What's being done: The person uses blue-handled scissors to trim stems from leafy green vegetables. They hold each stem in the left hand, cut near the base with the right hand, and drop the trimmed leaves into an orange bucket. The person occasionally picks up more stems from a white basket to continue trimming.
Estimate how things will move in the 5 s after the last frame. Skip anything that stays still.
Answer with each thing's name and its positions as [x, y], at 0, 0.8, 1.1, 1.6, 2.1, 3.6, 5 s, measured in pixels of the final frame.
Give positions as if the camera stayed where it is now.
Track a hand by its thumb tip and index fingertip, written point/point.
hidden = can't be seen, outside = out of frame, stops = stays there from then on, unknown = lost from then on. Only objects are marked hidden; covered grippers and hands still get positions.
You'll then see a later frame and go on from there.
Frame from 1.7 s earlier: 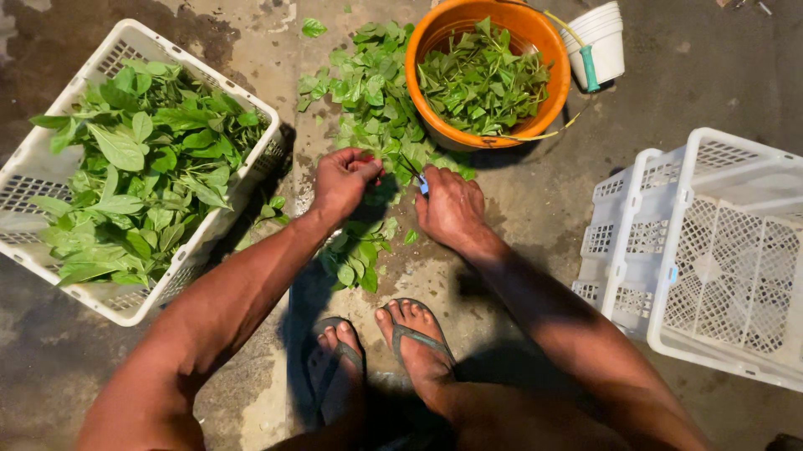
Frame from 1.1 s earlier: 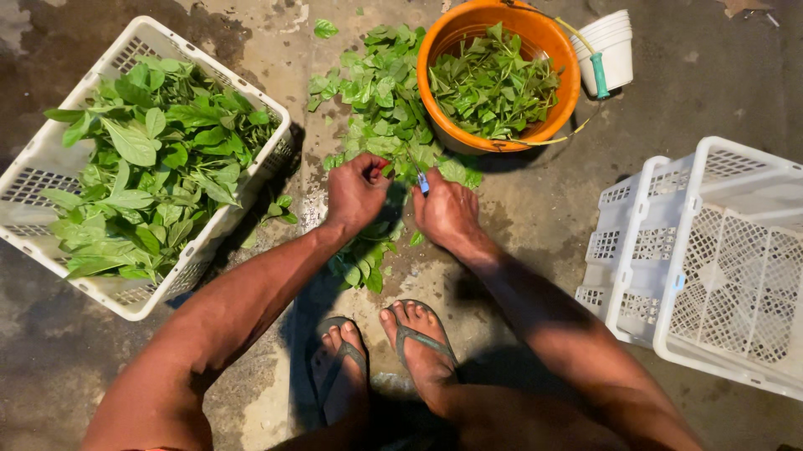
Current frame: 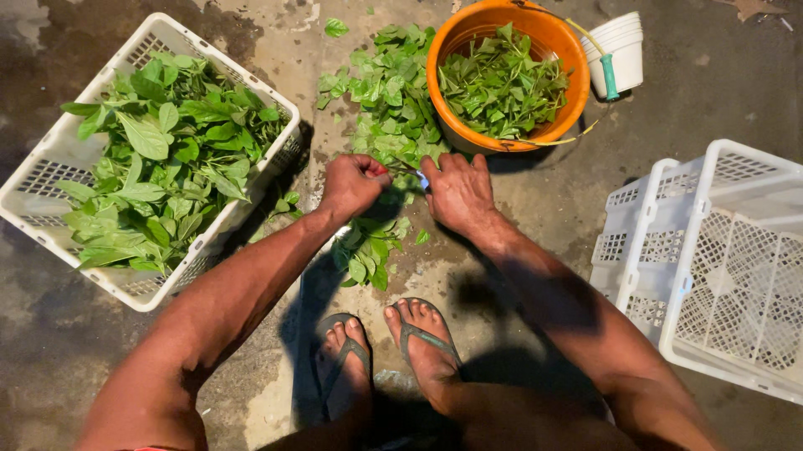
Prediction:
blue-handled scissors: [422, 179] [476, 129] [531, 105] [445, 178] [413, 199] [406, 182] [429, 169]
small leafy sprig: [404, 173] [459, 127] hidden hidden hidden hidden hidden
broad-leaved green sprig: hidden hidden hidden [362, 154] [346, 126] [377, 144] [380, 159]
left hand: [387, 177]/[382, 177] [375, 182]/[382, 176] [335, 215]/[335, 217] [349, 189]/[355, 177] [355, 164]/[356, 159] [363, 162]/[359, 155] [366, 183]/[371, 180]
right hand: [431, 197]/[429, 169] [454, 136]/[458, 131] [499, 109]/[534, 74] [433, 193]/[435, 176] [406, 218]/[402, 200] [392, 202]/[398, 191] [433, 191]/[430, 172]

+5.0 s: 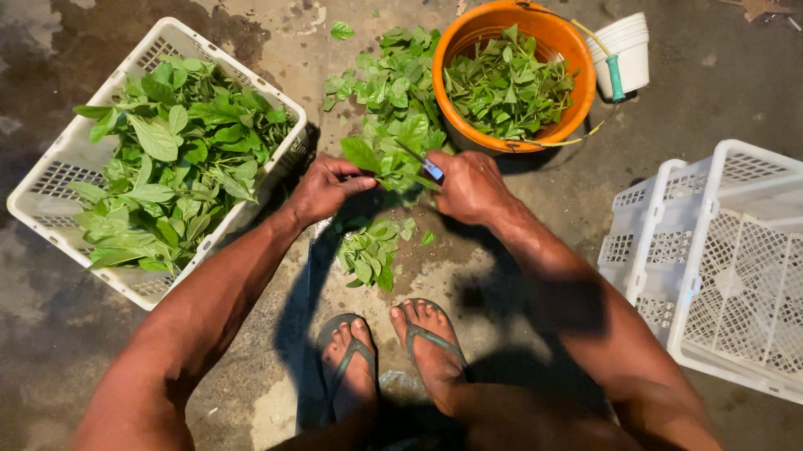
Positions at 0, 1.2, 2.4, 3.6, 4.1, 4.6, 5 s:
blue-handled scissors: [432, 169] [433, 183] [441, 169] [467, 181] [458, 189] [460, 183] [440, 175]
broad-leaved green sprig: [383, 160] [391, 161] [417, 173] hidden hidden hidden hidden
left hand: [369, 184]/[374, 181] [373, 184]/[378, 176] [379, 201]/[379, 208] [380, 181]/[384, 174] [380, 174]/[386, 169] [395, 160]/[394, 157] [390, 165]/[393, 163]
right hand: [436, 191]/[433, 172] [433, 204]/[433, 187] [426, 191]/[421, 171] [443, 190]/[444, 176] [437, 197]/[436, 189] [438, 190]/[438, 180] [418, 185]/[415, 168]

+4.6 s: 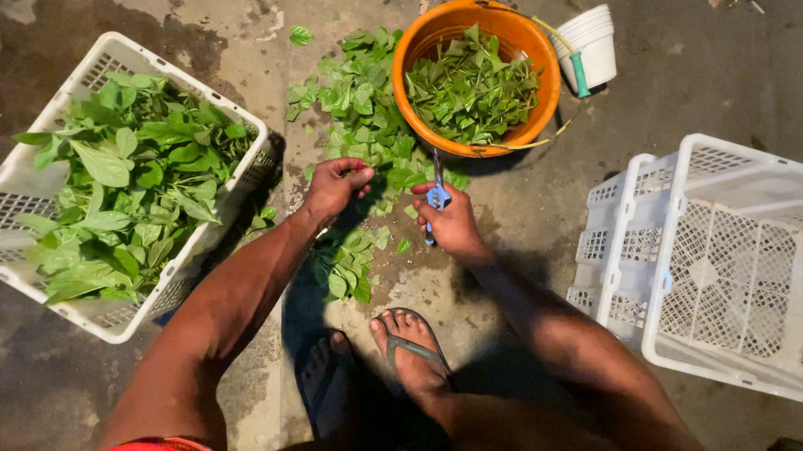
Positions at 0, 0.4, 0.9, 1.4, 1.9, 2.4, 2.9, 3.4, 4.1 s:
blue-handled scissors: [438, 195] [415, 190] [370, 216] [393, 203] [398, 195] [417, 177] [496, 153] [451, 179] [413, 210]
small leafy sprig: [380, 178] [372, 173] [347, 180] [359, 196] [368, 207] [394, 179] hidden hidden hidden
three-leaved green sprig: hidden hidden hidden hidden hidden hidden hidden [361, 244] [373, 202]
left hand: [371, 171]/[370, 168] [362, 182]/[367, 179] [345, 189]/[343, 175] [340, 206]/[342, 207] [348, 227]/[347, 227] [364, 216]/[368, 217] [319, 255]/[327, 245] [332, 246]/[328, 251] [336, 200]/[342, 194]
right hand: [415, 203]/[415, 192] [393, 202]/[389, 183] [350, 239]/[350, 217] [387, 224]/[392, 207] [398, 209]/[397, 196] [393, 194]/[397, 190] [468, 151]/[475, 132] [425, 185]/[424, 173] [396, 225]/[399, 210]

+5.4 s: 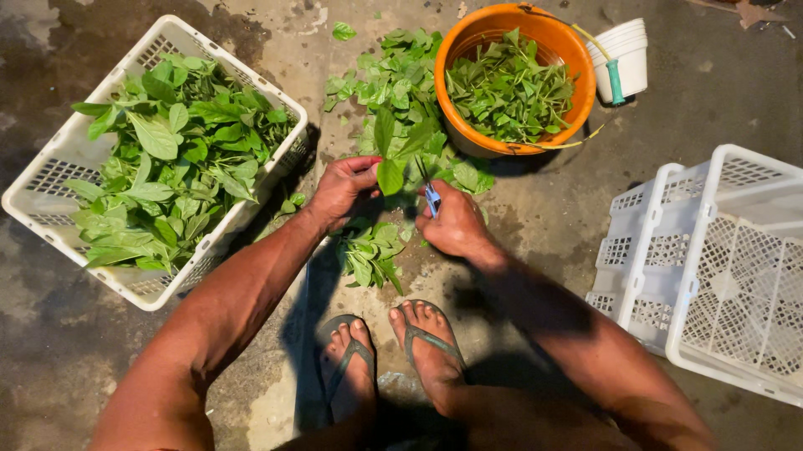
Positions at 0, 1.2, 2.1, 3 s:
blue-handled scissors: [432, 197] [437, 186] [489, 133] [471, 163]
three-leaved green sprig: [395, 153] [395, 156] [465, 138] hidden
left hand: [379, 167]/[389, 163] [372, 173]/[382, 178] [374, 204]/[375, 204] [351, 206]/[353, 203]
right hand: [421, 218]/[423, 197] [431, 210]/[428, 185] [459, 137]/[462, 135] [446, 169]/[446, 161]

